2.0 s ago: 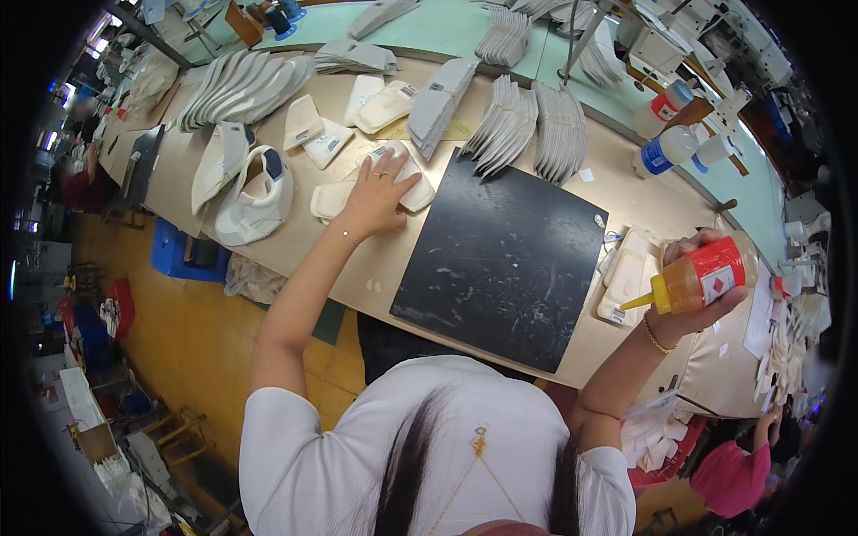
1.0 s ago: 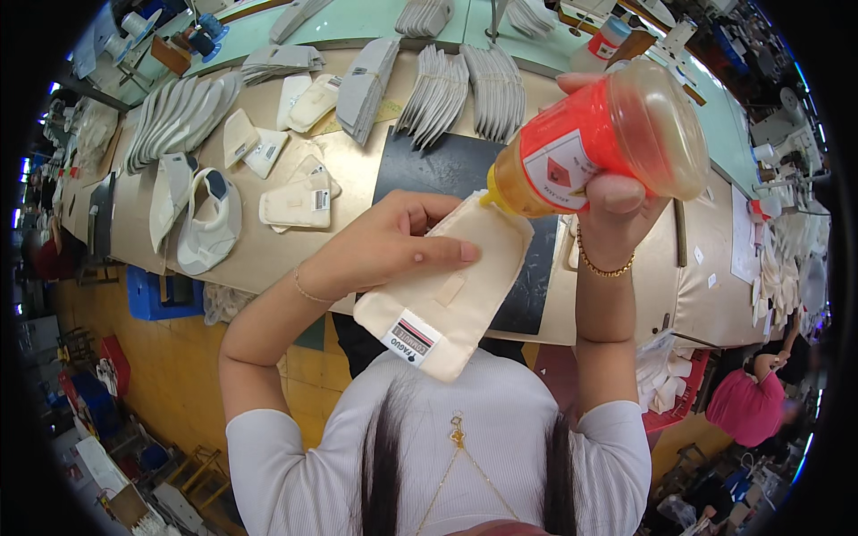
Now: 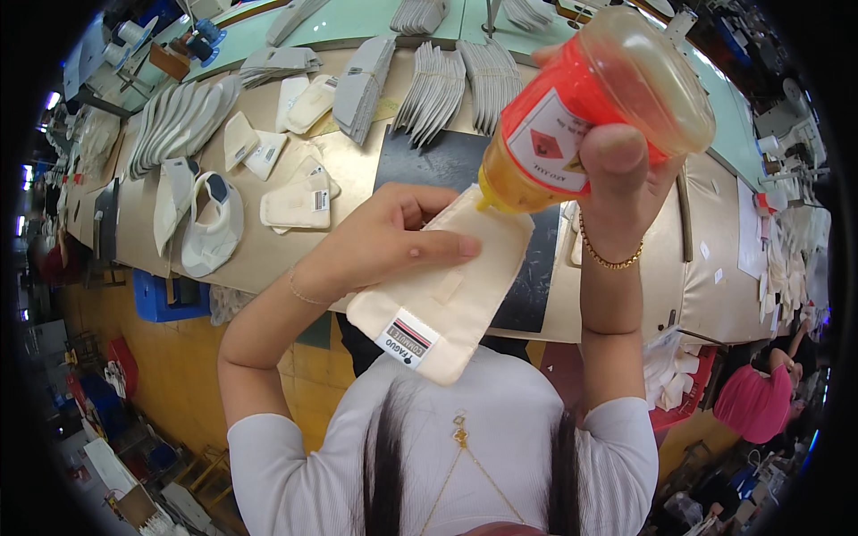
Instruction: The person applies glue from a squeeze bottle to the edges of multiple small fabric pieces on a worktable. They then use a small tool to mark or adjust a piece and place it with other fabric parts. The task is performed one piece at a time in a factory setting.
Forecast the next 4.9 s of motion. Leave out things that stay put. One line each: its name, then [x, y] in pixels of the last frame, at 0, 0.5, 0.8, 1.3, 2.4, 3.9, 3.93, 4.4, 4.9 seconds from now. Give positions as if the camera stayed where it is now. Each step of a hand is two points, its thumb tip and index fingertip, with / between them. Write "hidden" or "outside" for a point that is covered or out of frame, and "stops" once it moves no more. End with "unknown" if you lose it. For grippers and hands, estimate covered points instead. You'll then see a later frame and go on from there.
glue squeeze bottle with red label: [587, 118] [621, 142] [626, 144] [641, 150] [675, 219] [666, 215] [664, 213] [622, 165] [586, 154]
cream fabric shoe tongue with label: [445, 284] [438, 272] [440, 273] [443, 275] [479, 275] [584, 261] stops
cream fabric shoe tongue with label: [295, 208] [295, 208] [295, 208] [295, 208] [295, 208] [302, 203] [304, 201] [433, 262] [460, 289]
left hand: [480, 247]/[487, 230] [467, 231]/[479, 214] [465, 234]/[478, 219] [468, 240]/[480, 217] [502, 240]/[512, 220] [291, 211]/[259, 216] [292, 207]/[262, 212] [447, 228]/[455, 214] [494, 254]/[499, 238]
right hand: [599, 153]/[580, 23] [657, 175]/[628, 56] [663, 189]/[618, 56] [649, 208]/[630, 70] [692, 264]/[677, 153] [717, 217]/[676, 167] [716, 217]/[675, 166] [684, 201]/[644, 105] [573, 207]/[587, 86]

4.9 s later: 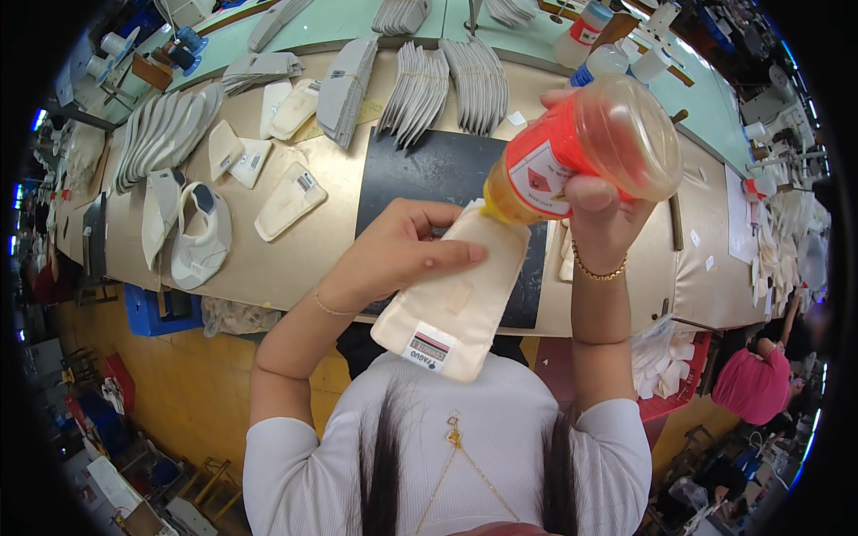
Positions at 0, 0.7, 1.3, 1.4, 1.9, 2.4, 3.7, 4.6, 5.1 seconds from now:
glue squeeze bottle with red label: [576, 151] [570, 132] [631, 170] [636, 180] [619, 161] [648, 205] [667, 221] [687, 196] [609, 171]
cream fabric shoe tongue with label: [453, 291] [454, 291] [451, 285] [447, 284] [461, 306] [476, 298] [584, 277] stops
cream fabric shoe tongue with label: [290, 202] [290, 202] [290, 202] [290, 202] [290, 202] [290, 202] [288, 201] [471, 239] [481, 292]
left hand: [486, 255]/[490, 238] [484, 254]/[488, 238] [475, 242]/[486, 230] [472, 240]/[484, 229] [494, 266]/[505, 249] [506, 259]/[511, 246] [289, 227]/[256, 226] [439, 202]/[450, 206] [504, 272]/[502, 258]
right hand: [566, 207]/[575, 82] [571, 167]/[555, 44] [661, 220]/[638, 93] [668, 228]/[640, 98] [633, 218]/[614, 72] [649, 253]/[642, 135] [718, 239]/[677, 174] [736, 231]/[697, 148] [621, 206]/[601, 104]

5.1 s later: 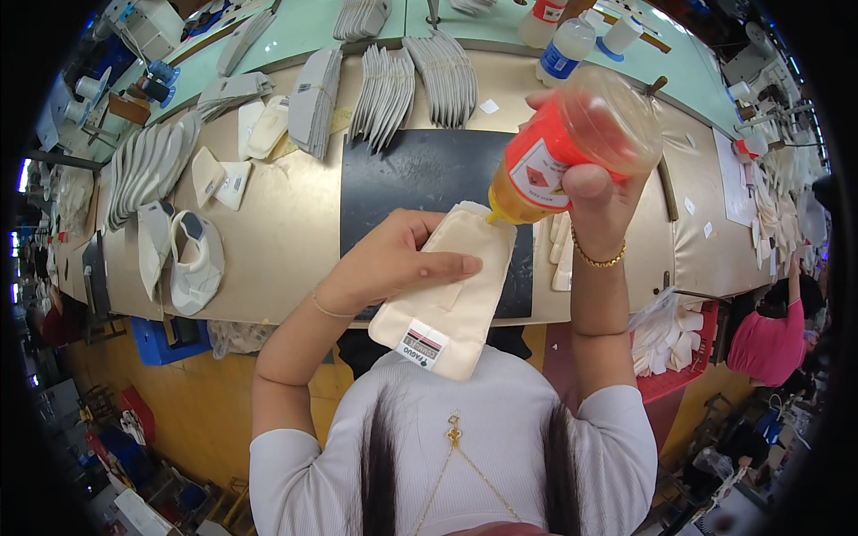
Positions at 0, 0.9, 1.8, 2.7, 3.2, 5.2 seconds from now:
glue squeeze bottle with red label: [570, 147] [537, 131] [601, 142] [571, 119] [616, 172] [710, 238]
cream fabric shoe tongue with label: [446, 291] [445, 303] [441, 291] [448, 303] [448, 295] [572, 275]
left hand: [482, 265]/[482, 251] [486, 275]/[486, 259] [473, 257]/[477, 240] [489, 275]/[492, 255] [480, 264]/[478, 245] [253, 132]/[238, 123]
right hand: [581, 184]/[556, 78] [529, 157]/[499, 40] [637, 182]/[591, 57] [599, 167]/[566, 35] [643, 218]/[610, 94] [752, 246]/[712, 194]

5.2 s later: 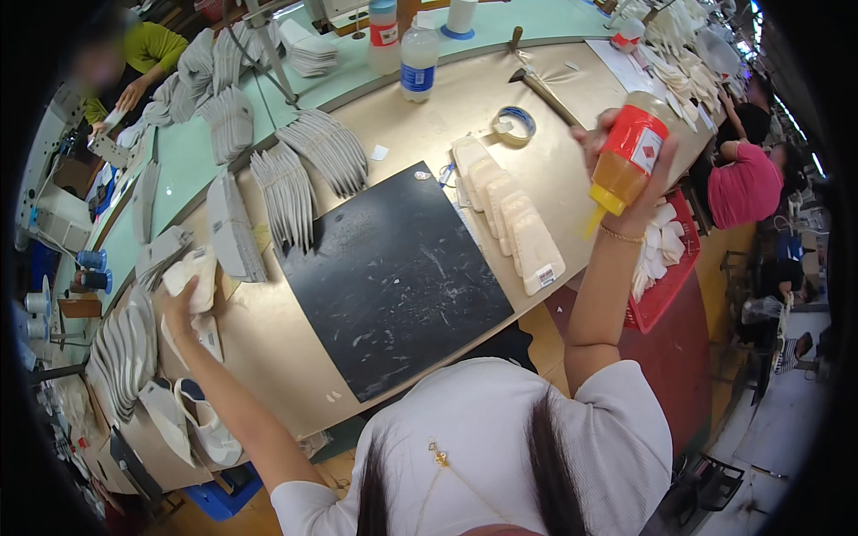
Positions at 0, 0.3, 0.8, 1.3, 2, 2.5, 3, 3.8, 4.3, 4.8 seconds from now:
glue squeeze bottle with red label: [629, 154] [559, 139] [588, 168] [544, 159] [505, 114] [536, 103] [466, 177] [401, 205] [427, 193] [446, 172]
cream fabric shoe tongue with label: [196, 280] [195, 337] [385, 323] [392, 334] [425, 349] [465, 371] [411, 341] [399, 352] [387, 346] [385, 341]
cream fabric shoe tongue with label: [178, 275] [171, 313] [367, 281] [342, 317] stops
left hand: [196, 279]/[179, 276] [191, 338]/[166, 315] [381, 329]/[348, 280] [374, 351]/[352, 327] [394, 304]/[414, 285] [481, 399]/[488, 356] [412, 319]/[416, 295] [411, 319]/[417, 307] [388, 314]/[393, 296] [380, 309]/[390, 289]
right hand: [672, 135]/[610, 113] [586, 107]/[544, 115] [609, 137]/[570, 140] [564, 121]/[519, 135] [565, 85]/[474, 72] [631, 93]/[524, 48] [536, 190]/[430, 98] [395, 256]/[357, 154] [442, 232]/[388, 116] [451, 236]/[418, 92]

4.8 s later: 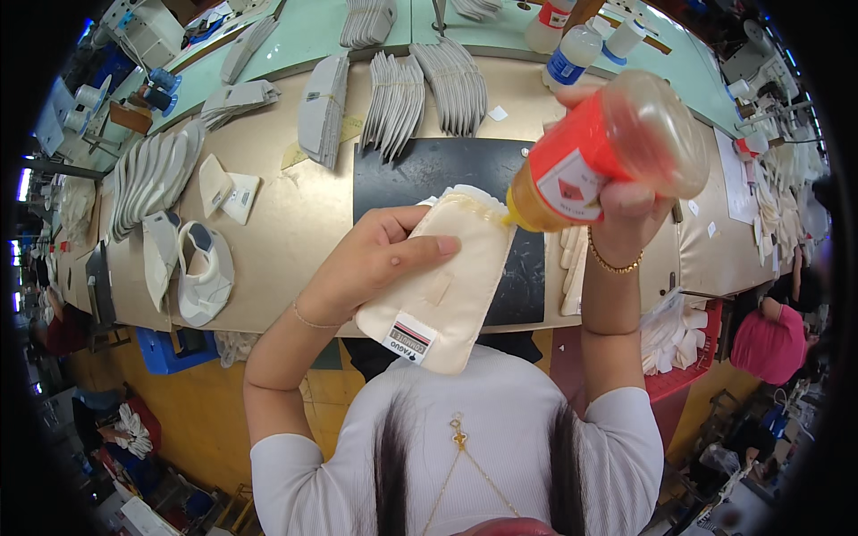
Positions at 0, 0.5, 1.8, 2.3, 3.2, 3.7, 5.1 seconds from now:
glue squeeze bottle with red label: [603, 154] [584, 138] [639, 279] [666, 239] [644, 195] [672, 202] [587, 151]
cream fabric shoe tongue with label: [440, 279] [452, 292] [607, 232] [650, 202] [616, 176] [612, 176] hidden
cream fabric shoe tongue with label: [425, 202] [425, 202] [425, 202] [425, 202] [414, 240] [420, 245] [430, 259]
left hand: [455, 245]/[467, 234] [474, 257]/[480, 254] [598, 226]/[595, 217] [461, 199]/[461, 185] [401, 239]/[385, 209] [422, 253]/[405, 232] [438, 243]/[435, 240]
right hand: [597, 204]/[601, 80] [571, 196]/[564, 58] [668, 251]/[627, 252] [688, 226]/[662, 219] [661, 176]/[634, 181] [698, 187]/[669, 174] [645, 162]/[578, 100]

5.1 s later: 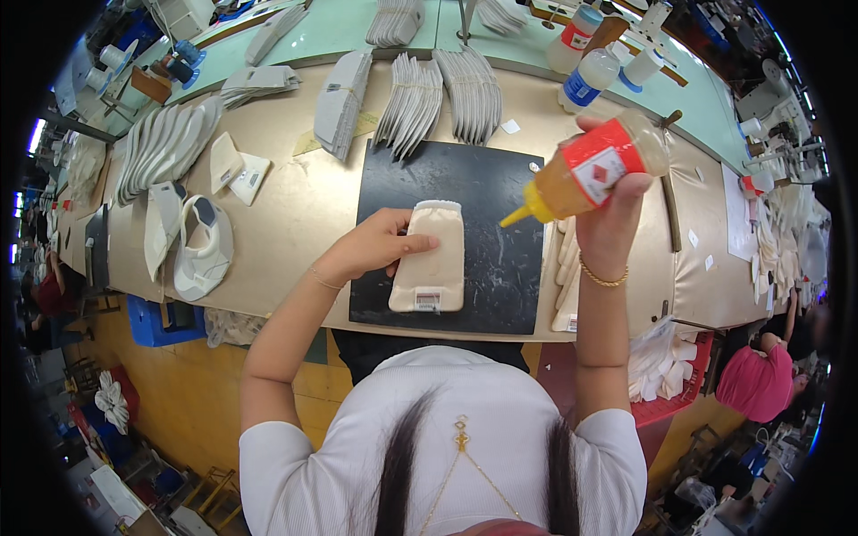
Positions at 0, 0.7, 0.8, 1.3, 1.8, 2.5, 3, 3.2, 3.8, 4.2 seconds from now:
glue squeeze bottle with red label: [594, 167] [556, 156] [568, 163] [542, 137] [560, 150] [588, 157] [577, 143] [598, 161] [609, 228] [652, 251]
cream fabric shoe tongue with label: [430, 257] [435, 300] [432, 298] [442, 305] [427, 302] [441, 306] [447, 313] [442, 307] [474, 205] [621, 191]
left hand: [439, 244]/[436, 241] [480, 261]/[481, 258] [479, 260]/[480, 255] [484, 266]/[485, 261] [468, 259]/[472, 252] [477, 260]/[482, 255] [489, 269]/[490, 263] [480, 260]/[482, 252] [485, 176]/[490, 168] [351, 134]/[340, 115]
right hand: [648, 182]/[591, 119] [544, 199]/[545, 89] [558, 201]/[551, 89] [543, 160]/[523, 60] [558, 169]/[538, 65] [589, 204]/[582, 78] [546, 198]/[550, 59] [581, 218]/[583, 81] [652, 189]/[585, 189] [677, 229]/[645, 214]

